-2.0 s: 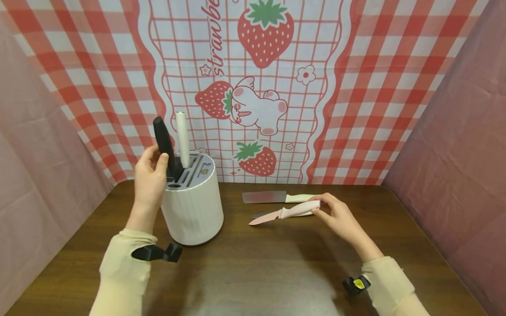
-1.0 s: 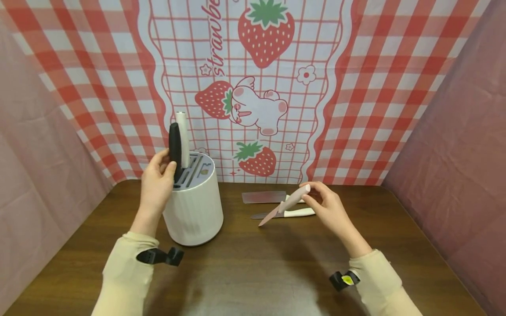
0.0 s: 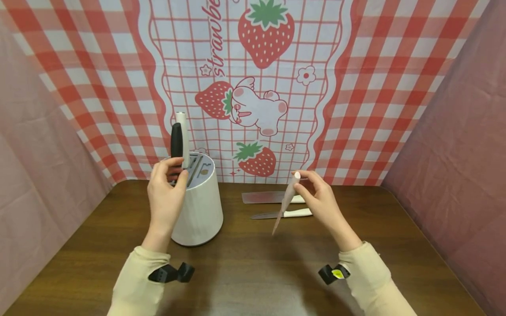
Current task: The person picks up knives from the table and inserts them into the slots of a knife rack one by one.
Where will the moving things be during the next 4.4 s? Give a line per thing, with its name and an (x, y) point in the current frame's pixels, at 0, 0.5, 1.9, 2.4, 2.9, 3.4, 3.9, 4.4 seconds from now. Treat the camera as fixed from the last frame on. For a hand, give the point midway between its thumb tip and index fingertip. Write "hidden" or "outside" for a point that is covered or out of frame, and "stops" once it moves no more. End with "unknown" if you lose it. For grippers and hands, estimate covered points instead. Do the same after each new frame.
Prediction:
pink knife: (285, 205) (287, 210) (272, 205) (267, 201) (263, 201) (256, 199) (245, 192) (225, 172)
left hand: (189, 165) (206, 169) (264, 190) (270, 194) (268, 193) (261, 189) (247, 180) (221, 164)
right hand: (298, 180) (295, 177) (279, 179) (275, 181) (272, 181) (277, 182) (286, 185) (294, 193)

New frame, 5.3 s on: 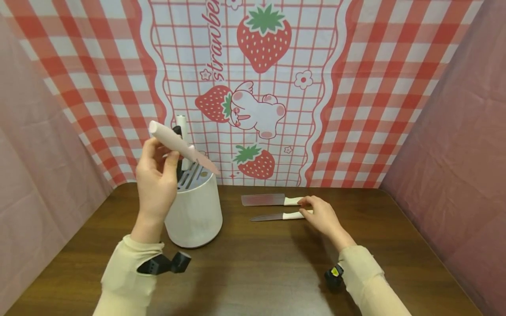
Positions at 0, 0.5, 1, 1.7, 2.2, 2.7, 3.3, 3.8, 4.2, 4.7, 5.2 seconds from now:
pink knife: (188, 151) (177, 148) (174, 147) (179, 153) (185, 158) (187, 160) (189, 162) stops
left hand: (181, 144) (169, 140) (166, 140) (175, 146) (181, 148) (184, 151) (190, 154) (190, 154) (186, 154) (190, 161) (196, 167)
right hand: (303, 206) (304, 210) (306, 211) (310, 215) stops

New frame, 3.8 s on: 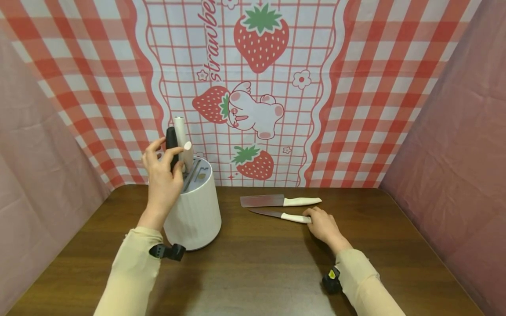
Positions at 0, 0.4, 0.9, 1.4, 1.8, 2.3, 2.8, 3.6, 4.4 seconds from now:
small pointed cream-handled knife: (281, 216) (282, 216) (283, 216) (282, 215) (281, 213) (278, 210) (276, 208) (271, 205) (266, 210)
left hand: (187, 156) (183, 156) (187, 162) (193, 169) (199, 174) (209, 182) (220, 190) (247, 198) (268, 202)
right hand: (311, 218) (311, 219) (310, 220) (309, 216) (308, 213) (303, 209) (297, 203) (282, 194) (272, 192)

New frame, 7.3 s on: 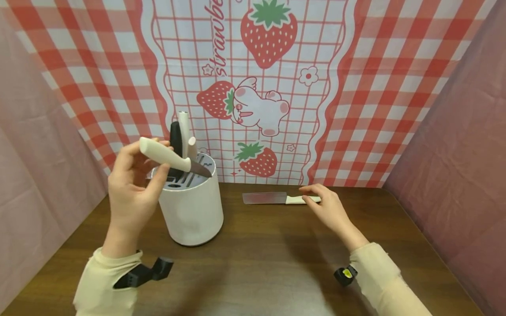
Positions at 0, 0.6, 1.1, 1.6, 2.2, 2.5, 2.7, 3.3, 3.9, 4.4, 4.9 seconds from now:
small pointed cream-handled knife: (184, 164) (166, 160) (161, 163) (167, 165) (177, 169) (181, 172) (183, 173) stops
left hand: (169, 153) (147, 149) (140, 151) (152, 153) (168, 158) (172, 158) (177, 160) (184, 158) (184, 158) (181, 164) (201, 174)
right hand: (305, 193) (310, 196) (318, 198) (316, 200) (317, 209) (316, 211) (316, 211) (314, 208) (310, 200) (307, 191) (303, 184)

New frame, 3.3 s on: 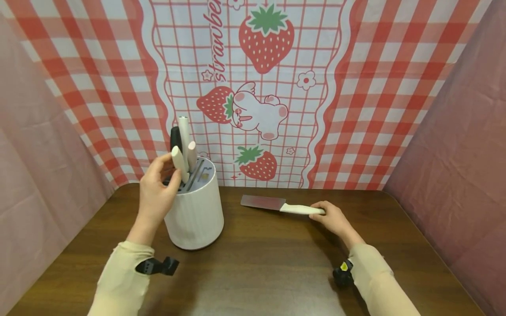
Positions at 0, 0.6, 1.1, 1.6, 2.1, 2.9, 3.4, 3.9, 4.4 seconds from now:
cream-handled rectangular cleaver: (281, 206) (279, 202) (277, 198) (275, 197) (275, 198) (272, 209) (267, 213) (258, 211) (239, 201)
left hand: (184, 162) (184, 162) (181, 167) (201, 177) (235, 189) (271, 196) (274, 197) (267, 197) (245, 191)
right hand: (314, 211) (310, 202) (306, 193) (302, 187) (297, 184) (282, 183) (273, 187) (265, 188) (269, 182)

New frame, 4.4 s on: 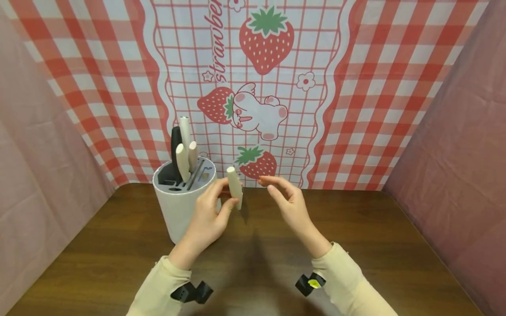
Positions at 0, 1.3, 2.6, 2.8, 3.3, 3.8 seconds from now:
cream-handled rectangular cleaver: (239, 200) (194, 168) (184, 171) (185, 176) (189, 179) (192, 177)
left hand: (245, 190) (192, 164) (185, 164) (189, 167) (193, 168) (193, 164)
right hand: (269, 181) (237, 194) (224, 196) stops

